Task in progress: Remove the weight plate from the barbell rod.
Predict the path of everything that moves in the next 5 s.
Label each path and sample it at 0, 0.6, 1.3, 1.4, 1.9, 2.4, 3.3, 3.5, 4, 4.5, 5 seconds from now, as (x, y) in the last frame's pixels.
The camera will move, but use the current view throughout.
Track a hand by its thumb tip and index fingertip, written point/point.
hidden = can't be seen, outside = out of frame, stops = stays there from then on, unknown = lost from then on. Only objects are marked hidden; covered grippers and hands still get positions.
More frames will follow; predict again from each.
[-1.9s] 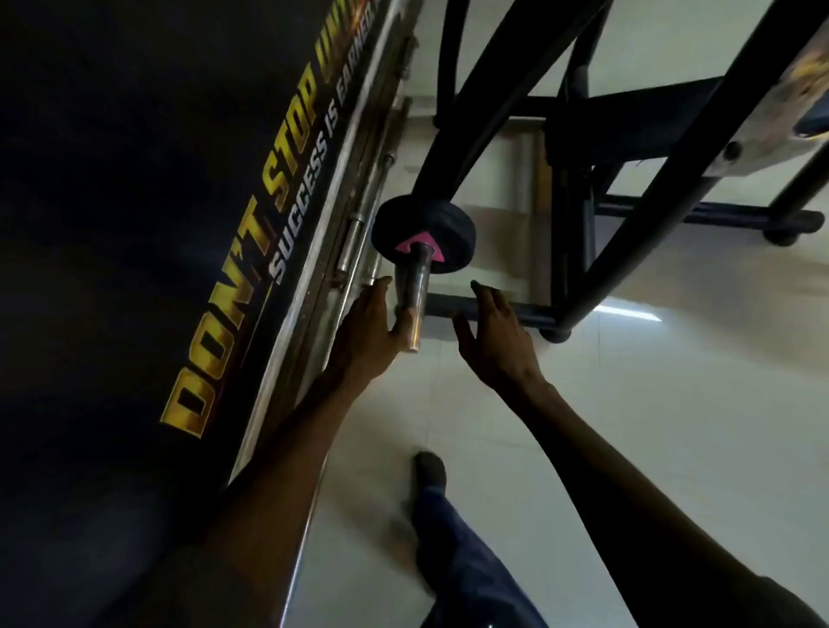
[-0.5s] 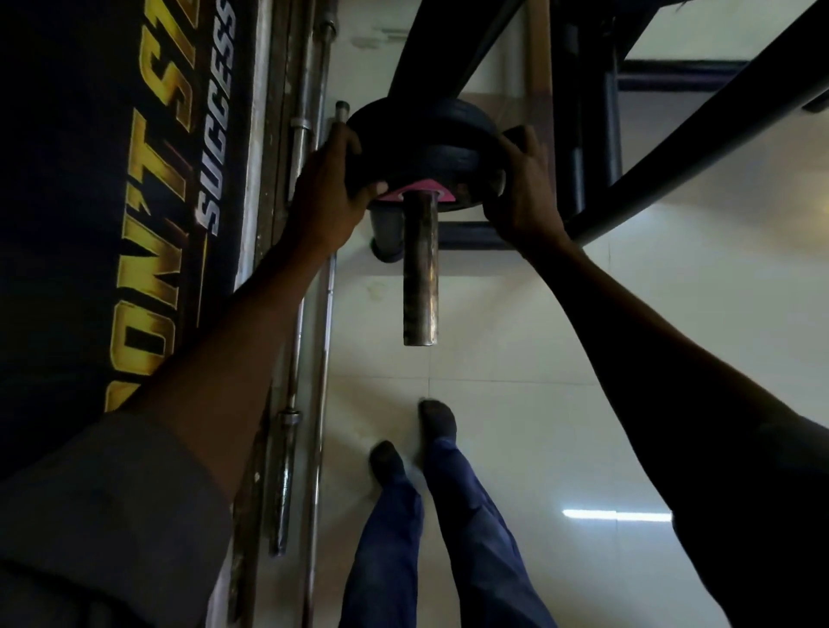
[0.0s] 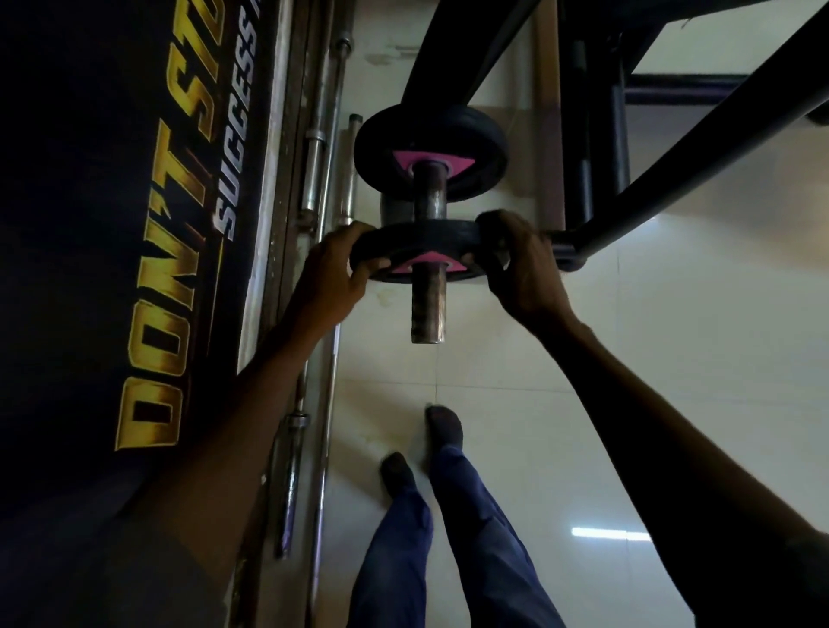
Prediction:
black weight plate with pink triangle: (427, 254) (437, 395) outside hidden hidden hidden outside outside outside stops
left hand: (382, 259)/(374, 235) (389, 398)/(377, 367) unknown
right hand: (480, 251)/(480, 237) (492, 402)/(495, 378) unknown

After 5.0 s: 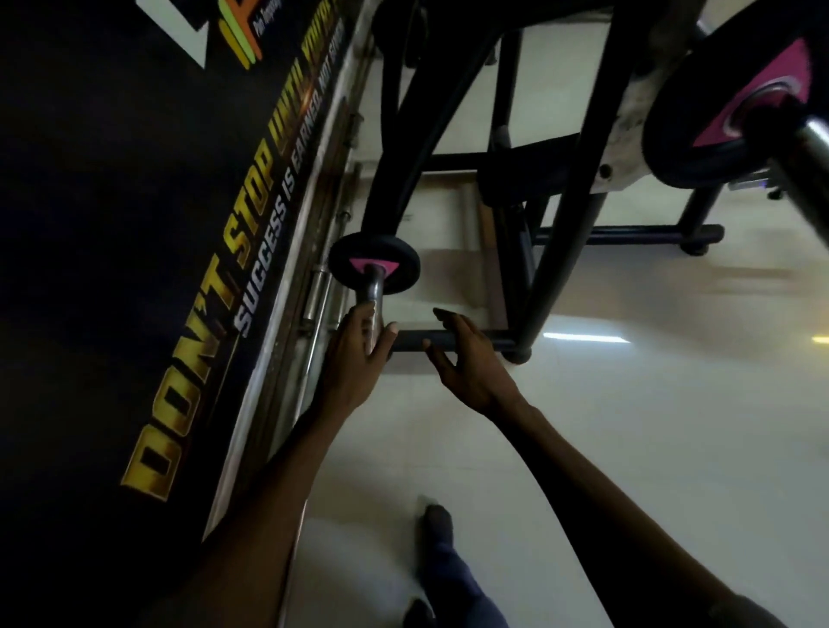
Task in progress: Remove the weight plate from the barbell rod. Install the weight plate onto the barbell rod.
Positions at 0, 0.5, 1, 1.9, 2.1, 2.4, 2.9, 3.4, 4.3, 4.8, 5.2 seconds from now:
black weight plate with pink triangle: (374, 264) (375, 264) (376, 272) (384, 414) (421, 439) (518, 467) (800, 430) outside (738, 136) (744, 114) (721, 139)
left hand: (393, 327)/(380, 308) (349, 255)/(340, 234) (349, 262)/(342, 253) (337, 414)/(329, 393) (362, 449)/(353, 413) (463, 496)/(451, 439) outside/(796, 368) outside (818, 87)/(780, 12) outside outside
right hand: (427, 344)/(437, 308) (399, 262)/(407, 234) (398, 259)/(399, 253) (412, 416)/(413, 391) (465, 452)/(469, 420) (625, 527)/(631, 475) outside outside outside outside outside

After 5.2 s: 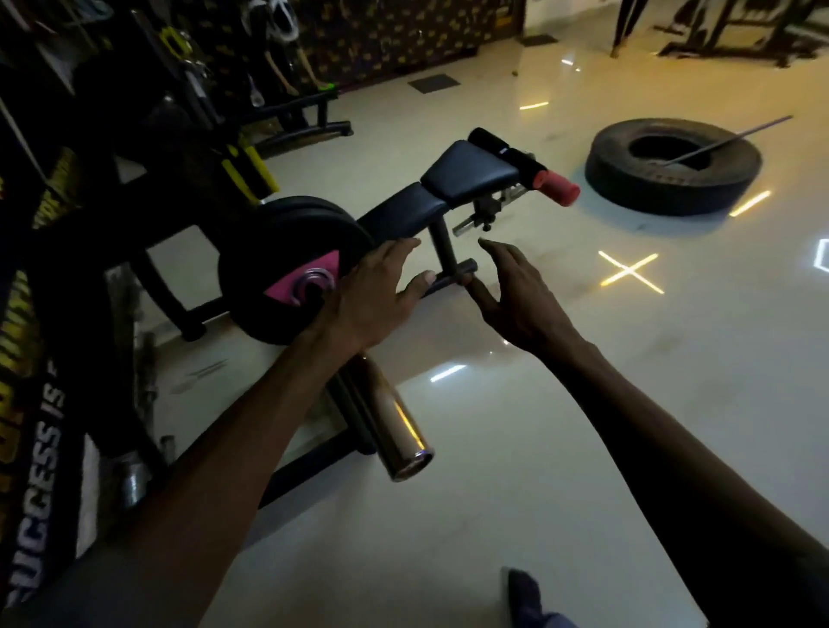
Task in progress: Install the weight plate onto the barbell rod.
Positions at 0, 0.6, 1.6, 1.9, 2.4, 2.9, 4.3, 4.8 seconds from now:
left hand: (430, 273)/(416, 237) (587, 216)/(567, 197) (659, 128)/(641, 124) (668, 106)/(648, 104) (651, 75)/(634, 75) (603, 50)/(586, 53) (401, 30)/(388, 34) (333, 35)/(322, 40)
right hand: (466, 276)/(483, 238) (627, 219)/(639, 202) (687, 135)/(698, 129) (694, 111)/(700, 107) (674, 72)/(678, 69) (623, 49)/(622, 47) (407, 27)/(400, 27) (335, 32)/(326, 32)

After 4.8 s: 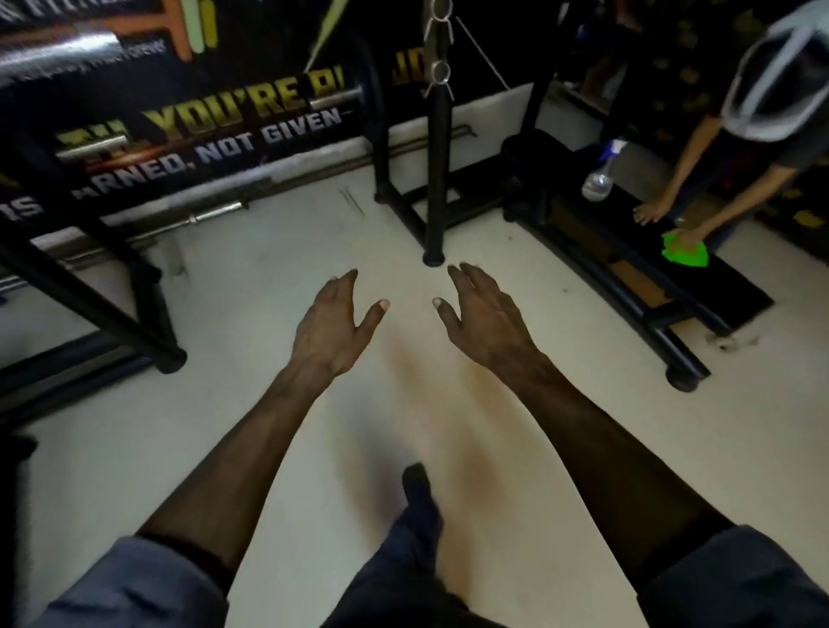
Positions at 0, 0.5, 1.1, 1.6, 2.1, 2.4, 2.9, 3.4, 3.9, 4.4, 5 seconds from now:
black weight plate with red triangle: hidden hidden (55, 153) (55, 153) (55, 153) (55, 153) (53, 152) (83, 148) (138, 126) (134, 69) (133, 41)
left hand: (382, 300)/(350, 270) (309, 147)/(280, 137) (227, 73)/(196, 76) (153, 62)/(134, 74) (92, 76)/(73, 93) (67, 109)/(49, 118) (62, 148)/(36, 149) (75, 132)/(70, 139) (128, 109)/(121, 115) (125, 42)/(118, 51) (136, 20)/(125, 22)
right hand: (442, 298)/(455, 265) (340, 141)/(347, 122) (245, 63)/(244, 54) (167, 62)/(159, 54) (93, 69)/(78, 65) (66, 97)/(56, 100) (52, 131)/(30, 125) (81, 127)/(72, 129) (132, 105)/(119, 104) (122, 49)/(102, 42) (108, 9)/outside

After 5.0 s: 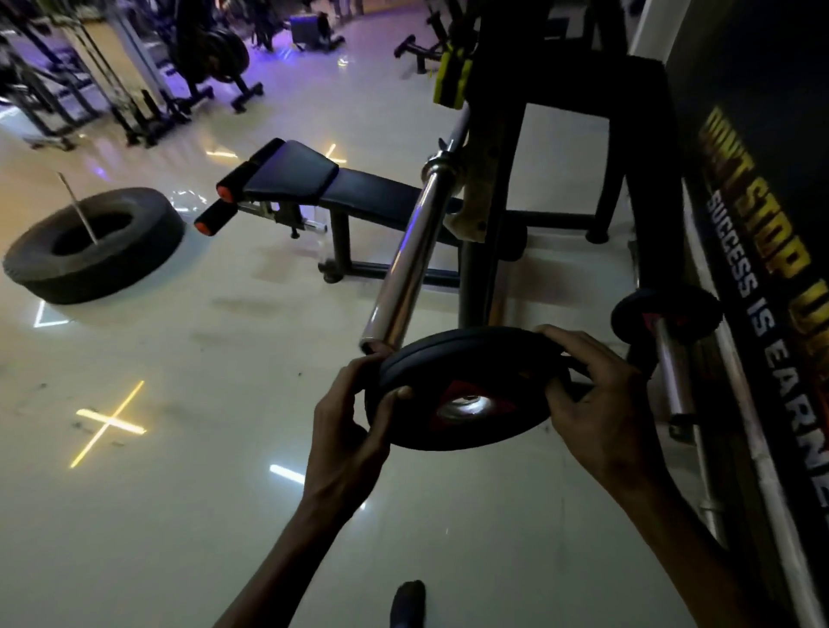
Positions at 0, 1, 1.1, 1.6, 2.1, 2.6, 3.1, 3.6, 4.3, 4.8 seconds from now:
black weight plate with red triangle: (466, 391) (392, 306) (397, 292) (436, 190) (437, 179) (440, 171) stops
black weight plate with red triangle: (665, 316) (665, 316) (665, 316) (665, 316) (665, 316) (665, 316) (665, 316) (665, 316) (663, 318) (673, 387)
left hand: (402, 387)/(397, 363) (356, 285)/(334, 228) (360, 268)/(336, 218) (414, 166)/(391, 135) (408, 172)/(386, 131) (394, 357)/(393, 337) (543, 394)/(530, 373) (655, 335)/(636, 315) (649, 310)/(634, 305) (642, 383)/(643, 368)
right hand: (535, 367)/(529, 326) (398, 283)/(437, 233) (401, 270)/(441, 217) (442, 168)/(481, 124) (448, 166)/(481, 122) (449, 341)/(477, 321) (592, 405)/(616, 390) (694, 347)/(703, 337) (703, 316)/(706, 303) (732, 393)/(732, 375)

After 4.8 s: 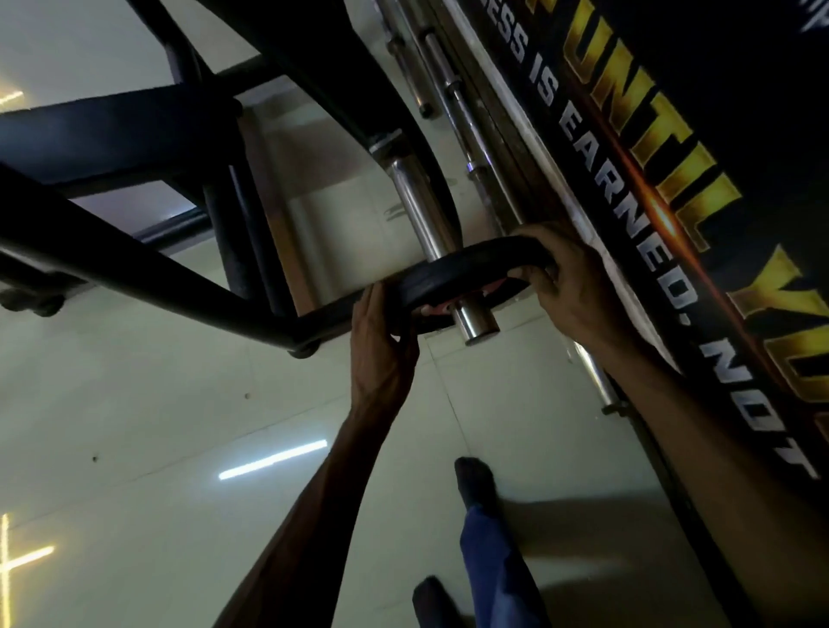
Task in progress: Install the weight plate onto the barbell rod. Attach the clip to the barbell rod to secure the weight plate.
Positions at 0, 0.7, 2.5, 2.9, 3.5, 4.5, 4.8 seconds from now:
black weight plate with red triangle: (459, 286) (302, 601) hidden outside outside outside outside
left hand: (409, 320)/(401, 295) outside unknown
right hand: (524, 270)/(513, 239) outside/(386, 613) unknown

